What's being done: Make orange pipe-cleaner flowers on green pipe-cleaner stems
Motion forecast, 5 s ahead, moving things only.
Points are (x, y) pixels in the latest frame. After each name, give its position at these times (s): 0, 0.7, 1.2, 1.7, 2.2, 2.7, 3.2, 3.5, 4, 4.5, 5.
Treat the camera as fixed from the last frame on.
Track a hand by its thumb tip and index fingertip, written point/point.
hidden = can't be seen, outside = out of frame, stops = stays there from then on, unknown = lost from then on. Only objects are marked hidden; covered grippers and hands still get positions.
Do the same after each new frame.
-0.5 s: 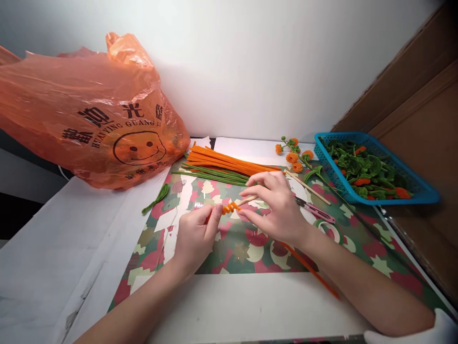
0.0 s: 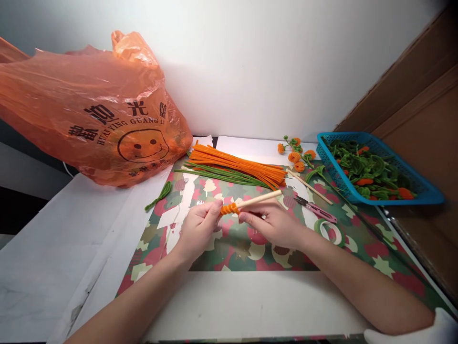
orange pipe cleaner: (229, 208) (240, 212) (229, 210) (240, 208) (233, 206) (237, 206) (229, 214) (238, 221) (222, 204) (234, 213) (227, 211)
short wooden stick: (248, 203) (248, 211) (248, 205) (250, 206) (249, 201) (248, 203) (248, 213) (251, 222) (236, 200) (248, 213) (243, 211)
left hand: (221, 200)/(210, 225) (228, 211)/(218, 232) (221, 200)/(211, 224) (228, 209)/(219, 227) (222, 201)/(211, 224) (224, 204)/(213, 224) (217, 203)/(208, 227) (222, 210)/(214, 233) (213, 196)/(202, 216) (216, 204)/(209, 229) (215, 200)/(204, 222)
right hand: (240, 215)/(242, 227) (249, 209)/(266, 221) (243, 212)/(248, 227) (252, 204)/(271, 220) (246, 203)/(254, 214) (250, 211)/(266, 225) (248, 207)/(250, 213) (252, 208)/(260, 215) (243, 215)/(254, 231) (256, 205)/(273, 219) (249, 205)/(254, 218)

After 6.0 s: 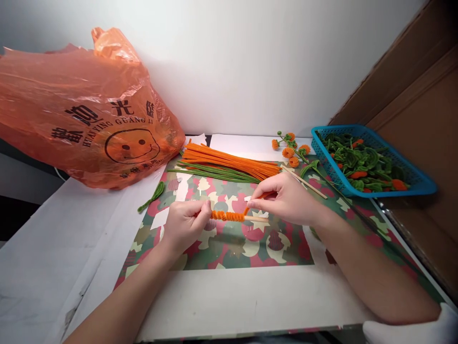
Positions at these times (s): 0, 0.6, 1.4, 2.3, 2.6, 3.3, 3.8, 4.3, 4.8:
orange pipe cleaner: (228, 216) (215, 198) (227, 209) (221, 203) (228, 216) (227, 206) (229, 210) (225, 205) (233, 214)
short wooden stick: (241, 218) (227, 194) (239, 208) (235, 200) (239, 218) (237, 205) (239, 209) (237, 203) (242, 214)
left hand: (207, 202)/(204, 229) (197, 193)/(187, 215) (204, 201)/(198, 226) (207, 196)/(195, 218) (208, 201)/(204, 227) (201, 199)/(194, 224) (201, 202)/(193, 229) (200, 197)/(190, 223) (205, 204)/(202, 230)
right hand: (247, 203)/(250, 211) (236, 206)/(229, 208) (247, 202)/(249, 209) (244, 212)/(244, 207) (251, 219)/(251, 223) (246, 197)/(245, 210) (249, 209)/(249, 208) (250, 205)/(245, 205) (250, 205)/(251, 217)

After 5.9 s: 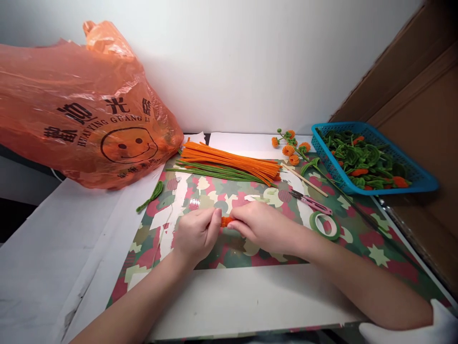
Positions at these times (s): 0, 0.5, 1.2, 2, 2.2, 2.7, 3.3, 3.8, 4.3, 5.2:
orange pipe cleaner: (227, 222) (228, 216) (238, 210) (240, 213) (237, 213) (235, 209) (237, 212) (239, 219) (238, 215) (242, 220)
left hand: (218, 211)/(210, 235) (213, 219)/(219, 217) (223, 215)/(226, 213) (228, 218)/(230, 214) (230, 218)/(226, 211) (224, 213)/(218, 214) (227, 215)/(222, 212) (237, 226)/(234, 222) (234, 218)/(229, 220) (232, 225)/(233, 231)
right hand: (231, 223)/(248, 230) (240, 217)/(256, 224) (253, 213)/(260, 223) (253, 214)/(258, 219) (253, 215)/(257, 219) (249, 213)/(254, 216) (252, 214)/(259, 218) (248, 220)/(257, 224) (248, 216)/(257, 219) (254, 217)/(268, 223)

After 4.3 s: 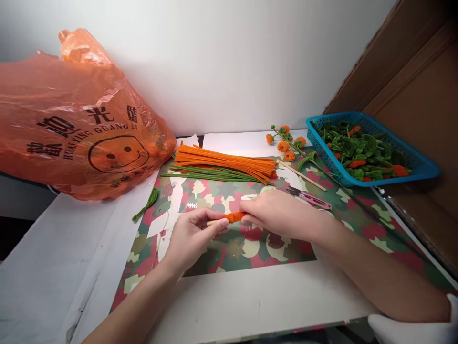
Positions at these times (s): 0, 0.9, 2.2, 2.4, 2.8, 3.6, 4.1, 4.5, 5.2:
orange pipe cleaner: (235, 217) (238, 222) (237, 220) (237, 221) (246, 224) (239, 233) (245, 230) (244, 228) (230, 232)
short wooden stick: (214, 222) (222, 230) hidden hidden hidden hidden hidden hidden hidden
left hand: (230, 221)/(225, 223) (229, 228)/(230, 234) (226, 226)/(225, 236) (226, 226)/(227, 234) (227, 228)/(230, 232) (232, 234)/(228, 239) (229, 231)/(226, 238) (228, 230)/(231, 230) (233, 230)/(228, 243)
right hand: (244, 218)/(254, 220) (251, 219)/(265, 224) (241, 223)/(247, 227) (242, 222)/(248, 227) (239, 217)/(246, 230) (243, 237)/(258, 243) (239, 228)/(251, 245) (238, 225)/(251, 242) (233, 233)/(245, 240)

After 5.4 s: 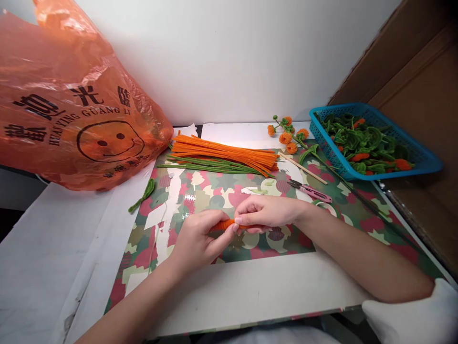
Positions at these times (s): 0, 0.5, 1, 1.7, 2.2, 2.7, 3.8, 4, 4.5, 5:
orange pipe cleaner: (230, 225) (232, 223) (230, 224) (237, 221) (235, 211) (230, 207) (242, 223) (240, 226) (234, 225) (239, 216)
left hand: (234, 223)/(227, 236) (235, 224)/(232, 227) (235, 223)/(231, 232) (231, 221)/(225, 228) (226, 215)/(224, 215) (223, 210)/(221, 213) (234, 223)/(231, 222) (235, 224)/(228, 228) (233, 223)/(226, 229) (230, 218)/(235, 214)
right hand: (235, 225)/(246, 233) (233, 222)/(249, 232) (236, 225)/(249, 234) (239, 212)/(254, 226) (254, 213)/(265, 219) (247, 209)/(260, 215) (234, 215)/(250, 238) (233, 224)/(244, 240) (231, 220)/(244, 235) (243, 210)/(264, 224)

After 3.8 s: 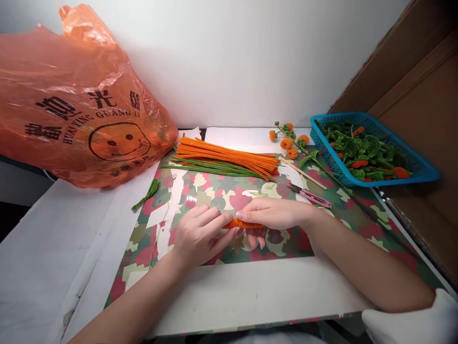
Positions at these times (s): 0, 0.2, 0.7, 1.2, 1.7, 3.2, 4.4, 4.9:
left hand: (235, 224)/(232, 224) (235, 226)/(228, 229) (234, 224)/(226, 230) (231, 220)/(236, 215) (232, 221)/(236, 220) (240, 224)/(234, 247) (241, 221)/(232, 239) (242, 222)/(234, 234)
right hand: (235, 216)/(250, 240) (233, 225)/(244, 241) (232, 221)/(244, 237) (244, 212)/(263, 226) (241, 214)/(259, 228) (248, 226)/(266, 226) stops

